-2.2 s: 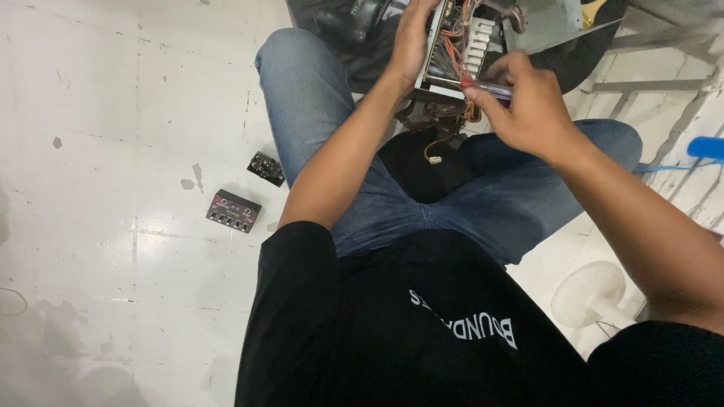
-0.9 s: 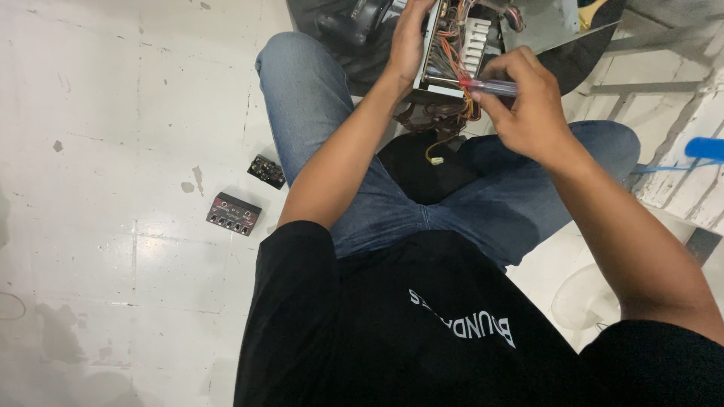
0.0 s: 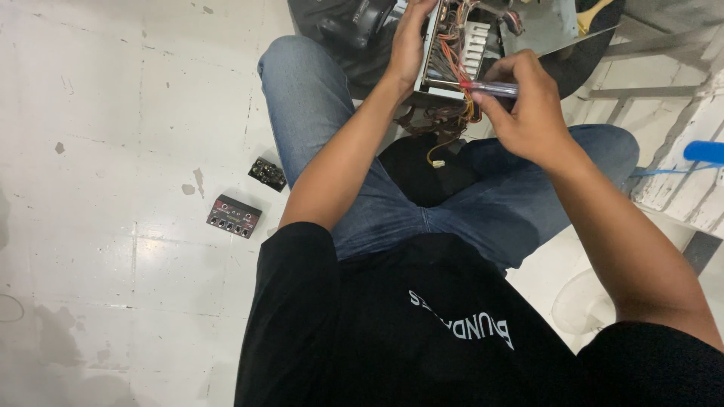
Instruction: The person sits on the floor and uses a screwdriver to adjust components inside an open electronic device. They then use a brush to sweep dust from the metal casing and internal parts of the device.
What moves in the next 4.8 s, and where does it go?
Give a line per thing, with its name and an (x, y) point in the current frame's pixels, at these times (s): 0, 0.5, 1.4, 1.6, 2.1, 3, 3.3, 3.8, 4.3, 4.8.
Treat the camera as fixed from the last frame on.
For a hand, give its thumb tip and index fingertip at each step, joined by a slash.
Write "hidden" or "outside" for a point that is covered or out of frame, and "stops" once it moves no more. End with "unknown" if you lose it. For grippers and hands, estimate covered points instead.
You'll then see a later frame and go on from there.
open power supply unit with wires: (462, 52) (464, 52) (463, 51) (464, 51) (465, 52) (463, 51) (463, 50) (461, 36) (467, 35) (471, 34)
screwdriver with clear purple and red handle: (473, 86) (475, 90) (475, 90) (474, 90) (474, 89) (474, 87) (473, 86) (457, 72) (435, 63) (437, 73)
right hand: (476, 94)/(494, 74) (482, 93)/(493, 83) (484, 93)/(496, 83) (482, 93)/(495, 81) (484, 93)/(493, 82) (477, 92)/(483, 78) (479, 92)/(486, 79) (442, 82)/(445, 72) (431, 83)/(447, 80) (438, 86)/(448, 76)

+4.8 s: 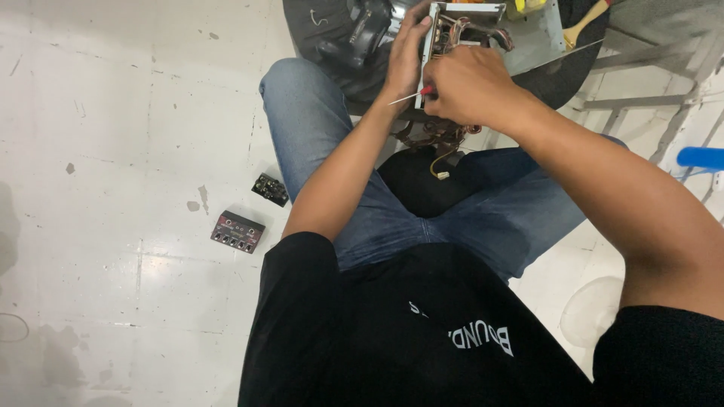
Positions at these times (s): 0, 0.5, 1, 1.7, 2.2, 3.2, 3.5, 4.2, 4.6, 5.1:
open power supply unit with wires: (462, 54) (459, 57) (462, 66) (462, 67) (455, 65) (456, 66) (455, 66) (457, 71) stops
screwdriver with clear purple and red handle: (430, 90) (445, 85) (498, 46) (498, 22) (499, 22) (485, 21) (485, 22) (484, 37) (481, 37) (476, 29)
left hand: (425, 22)/(433, 2) (426, 22)/(434, 5) (429, 27)/(436, 4) (441, 33)/(438, 4) (433, 32)/(429, 2) (433, 32)/(427, 3) (434, 31)/(429, 2) (438, 35)/(443, 11) (438, 37)/(445, 15) (435, 52)/(420, 15)
right hand: (432, 103)/(440, 93) (444, 99)/(454, 92) (503, 59)/(494, 32) (506, 20)/(512, 18) (524, 25)/(526, 15) (509, 23)/(514, 18) (507, 25)/(513, 21) (514, 21)/(512, 67) (524, 16)/(526, 61) (516, 15)/(513, 48)

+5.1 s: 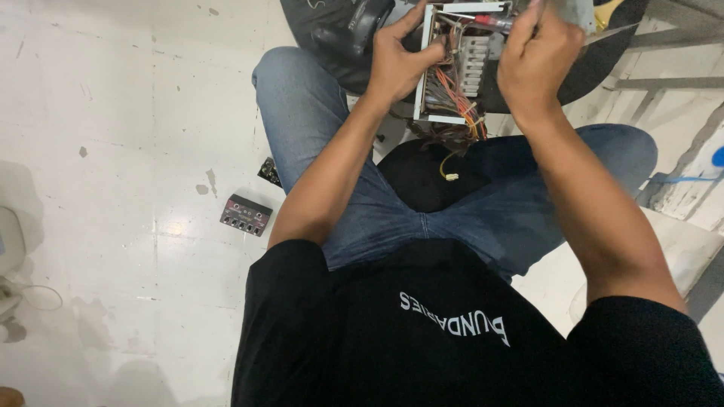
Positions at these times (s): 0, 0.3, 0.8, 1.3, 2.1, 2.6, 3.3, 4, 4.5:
screwdriver with clear purple and red handle: (489, 20) (491, 33) (495, 30) (491, 26) (493, 37) (493, 35) (501, 45) (490, 41) (486, 31)
left hand: (444, 43)/outside (446, 45)/(437, 2) (447, 44)/(445, 1) (443, 38)/outside (446, 55)/(438, 8) (446, 58)/(433, 9) (451, 57)/(458, 5) (450, 63)/(438, 8) (440, 59)/(435, 7)
right hand: (535, 6)/(530, 42) (523, 34)/(521, 40) (518, 31)/(524, 37) (509, 33)/(516, 21) (513, 39)/(528, 52) (507, 49)/(524, 38) (540, 35)/(539, 47) (544, 18)/(532, 38) (534, 7)/(529, 20)

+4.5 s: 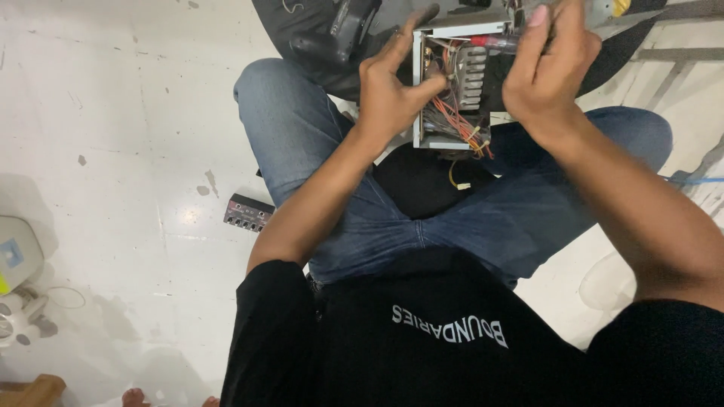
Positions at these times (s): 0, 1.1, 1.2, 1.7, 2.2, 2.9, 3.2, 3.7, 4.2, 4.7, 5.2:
open power supply unit with wires: (462, 87) (465, 95) (465, 93) (462, 82) (456, 99) (450, 87) (438, 89) (449, 81) (438, 48) (439, 70) (450, 81)
screwdriver with clear purple and red handle: (485, 42) (486, 54) (488, 51) (488, 35) (505, 101) (525, 101) (510, 107) (560, 85) (567, 79) (586, 93) (560, 91)
left hand: (436, 67)/(427, 12) (442, 77)/(429, 24) (441, 77)/(428, 22) (437, 64)/(430, 6) (427, 67)/(433, 16) (391, 46)/(400, 2) (394, 47)/(397, 21) (381, 30)/(387, 14) (371, 8)/(382, 9) (380, 15)/(398, 18) (395, 24)/(407, 13)
right hand: (542, 16)/(536, 27) (529, 33)/(525, 71) (536, 31)/(535, 74) (511, 24)/(532, 49) (502, 97)/(505, 89) (486, 83)/(484, 83) (473, 87)/(481, 97) (501, 62)/(511, 56) (512, 67)/(510, 64) (502, 97)/(522, 93) (508, 86)/(514, 83)

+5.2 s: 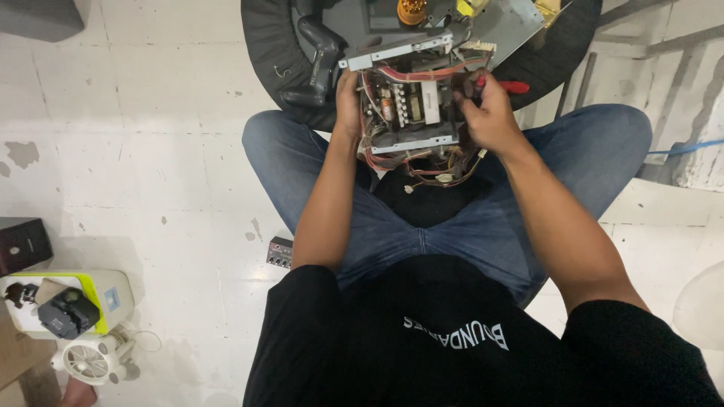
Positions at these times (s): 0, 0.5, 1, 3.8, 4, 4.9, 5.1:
open power supply unit with wires: (409, 99) (416, 100) (413, 98) (367, 86) stops
screwdriver with clear purple and red handle: (481, 81) (468, 83) hidden (439, 84) stops
grey metal casing cover with yellow transformer: (498, 23) (498, 23) (498, 23) hidden (486, 4) (489, 55) (480, 61)
wooden paintbrush with red tip: (549, 7) (549, 7) hidden hidden outside (550, 102) (543, 109)
left hand: (360, 67)/(370, 58) (361, 65)/(366, 44) (349, 66)/(351, 44) (421, 105)/(399, 80) (479, 131)/(475, 104) (483, 98)/(474, 93) (486, 98)/(469, 100)
right hand: (459, 93)/(462, 89) (451, 86)/(446, 69) (437, 73)/(437, 62) unknown

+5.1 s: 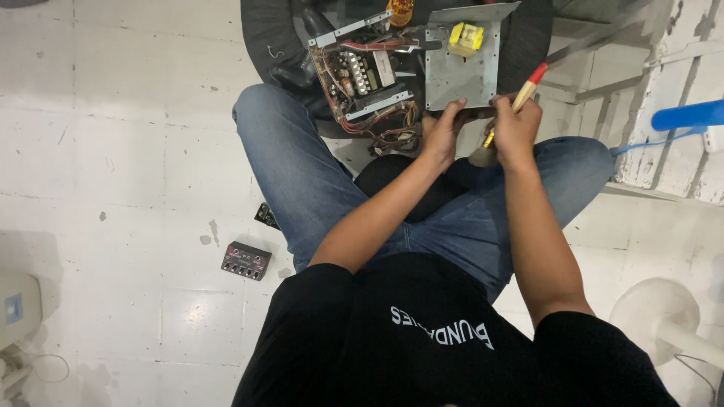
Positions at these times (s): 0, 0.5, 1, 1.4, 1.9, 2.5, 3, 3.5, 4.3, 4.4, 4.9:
wooden paintbrush with red tip: (511, 113) (597, 66) (470, 81) (511, 76) (551, 74) (482, 79) (546, 64) (532, 67) (500, 81) (543, 71) (542, 67)
left hand: (471, 87)/(452, 95) (465, 102)/(442, 93) (467, 108)/(444, 94) stops
right hand: (498, 95)/(494, 101) (601, 59)/(601, 45) (478, 71)/(484, 70) (519, 67)/(533, 64) (560, 63)/(566, 63) (495, 69)/(498, 69) (548, 55)/(553, 57) (533, 59)/(534, 55) (508, 62)/(514, 62) (552, 51)/(558, 54) (569, 39)/(572, 43)

